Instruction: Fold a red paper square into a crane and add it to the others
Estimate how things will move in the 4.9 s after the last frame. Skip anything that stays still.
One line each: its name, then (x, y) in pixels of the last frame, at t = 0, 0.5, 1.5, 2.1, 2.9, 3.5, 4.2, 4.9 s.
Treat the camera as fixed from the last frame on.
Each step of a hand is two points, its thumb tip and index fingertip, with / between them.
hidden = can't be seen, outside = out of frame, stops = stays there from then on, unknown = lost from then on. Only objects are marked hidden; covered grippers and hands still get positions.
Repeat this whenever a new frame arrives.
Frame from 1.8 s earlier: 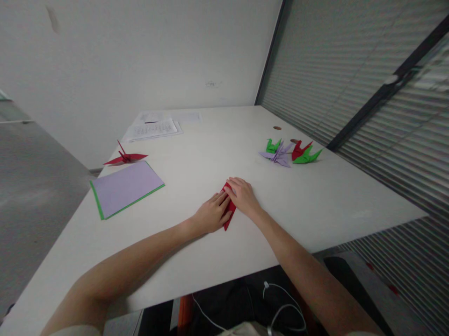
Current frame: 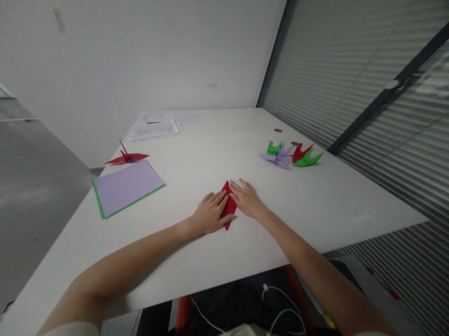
partly folded red origami paper: (227, 203) (225, 207) (224, 207) (224, 207) (222, 202) (220, 202) stops
left hand: (234, 216)/(231, 195) (225, 207)/(226, 192) (226, 210)/(225, 193) (225, 208)/(223, 193) (221, 205)/(230, 194) unknown
right hand: (231, 194)/(227, 184) (227, 199)/(222, 188) (232, 205)/(225, 197) (228, 225)/(224, 207) (225, 241)/(224, 209) (258, 220)/(251, 205) (238, 231)/(235, 211) (240, 230)/(235, 210)

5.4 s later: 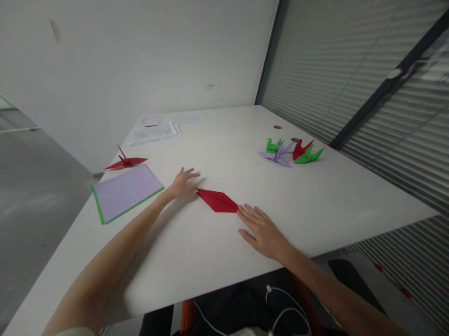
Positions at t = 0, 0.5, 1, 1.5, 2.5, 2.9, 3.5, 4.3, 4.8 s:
partly folded red origami paper: (219, 202) (220, 202) (219, 202) (219, 202) (221, 196) (222, 192) (222, 194) stops
left hand: (199, 186)/(203, 176) (227, 207)/(239, 197) (226, 206)/(229, 191) (225, 206)/(230, 192) (227, 210)/(226, 204) (222, 205)/(225, 205) (221, 203)/(223, 202) (220, 204)/(223, 206) (219, 202)/(214, 207)
right hand: (242, 231)/(235, 211) (241, 230)/(236, 212) (244, 233)/(241, 213) (233, 224)/(233, 208) (235, 202)/(227, 201) (230, 204)/(223, 201) (225, 202)/(221, 199) (226, 202)/(225, 203) (225, 196)/(229, 200)

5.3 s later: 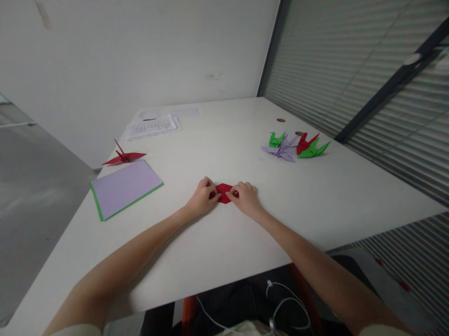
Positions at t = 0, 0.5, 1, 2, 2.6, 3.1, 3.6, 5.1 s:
left hand: (220, 194)/(216, 198) (219, 194)/(215, 198) (219, 196)/(212, 197) (234, 215)/(228, 201) (233, 215)/(226, 206) (226, 211)/(225, 205) (226, 211)/(225, 210) (226, 203)/(225, 204)
right hand: (227, 191)/(231, 196) (227, 191)/(231, 196) (226, 193)/(231, 197) (226, 192)/(232, 196) (237, 188)/(235, 188) (229, 211)/(225, 207) (229, 210)/(227, 207) (228, 196)/(234, 201)

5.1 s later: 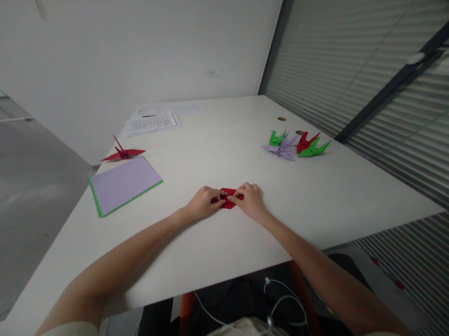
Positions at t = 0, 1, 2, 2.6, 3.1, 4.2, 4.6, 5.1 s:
left hand: (225, 201)/(224, 202) (223, 202)/(220, 201) (222, 205)/(225, 205) (222, 208)/(229, 205) (221, 208)/(227, 207) (223, 203)/(225, 201) (223, 206)/(227, 199) (225, 215)/(230, 202)
right hand: (228, 194)/(233, 199) (228, 194)/(234, 200) (228, 195)/(234, 200) (228, 195)/(234, 201) (234, 194)/(244, 197) (231, 205)/(228, 207) (233, 207)/(229, 207) (231, 207)/(225, 201)

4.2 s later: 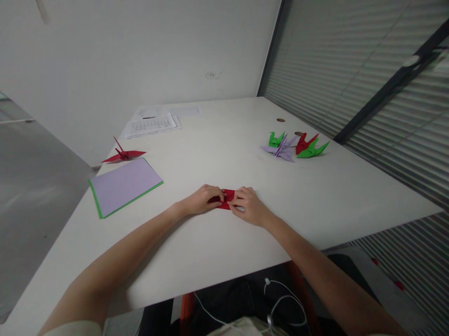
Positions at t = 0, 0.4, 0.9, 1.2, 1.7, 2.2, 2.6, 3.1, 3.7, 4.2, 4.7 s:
partly folded red origami paper: (227, 199) (227, 199) (226, 199) (226, 197) (227, 191) (224, 190) stops
left hand: (223, 204)/(225, 202) (223, 207)/(227, 200) (225, 216)/(230, 203) (225, 206)/(228, 203) (224, 196)/(224, 189) (226, 205)/(218, 198) (221, 200)/(220, 200) (220, 193)/(218, 197) (218, 191)/(214, 194) stops
right hand: (231, 206)/(228, 208) (233, 208)/(229, 208) (231, 208)/(225, 202) (229, 205)/(228, 203) (227, 189)/(228, 175) (231, 197)/(225, 198) (225, 197)/(222, 197) (223, 192)/(224, 194) (224, 189)/(229, 193) stops

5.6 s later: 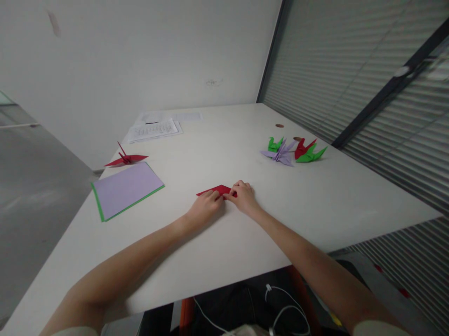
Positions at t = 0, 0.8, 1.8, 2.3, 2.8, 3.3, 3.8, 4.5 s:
left hand: (218, 203)/(223, 203) (225, 209)/(223, 205) (224, 209)/(225, 205) (222, 201)/(220, 202) (221, 203)/(220, 204) (220, 201)/(222, 202) (213, 205)/(223, 206) (215, 201)/(214, 204)
right hand: (224, 193)/(230, 198) (234, 192)/(243, 193) (225, 206)/(223, 205) (225, 200)/(227, 202) stops

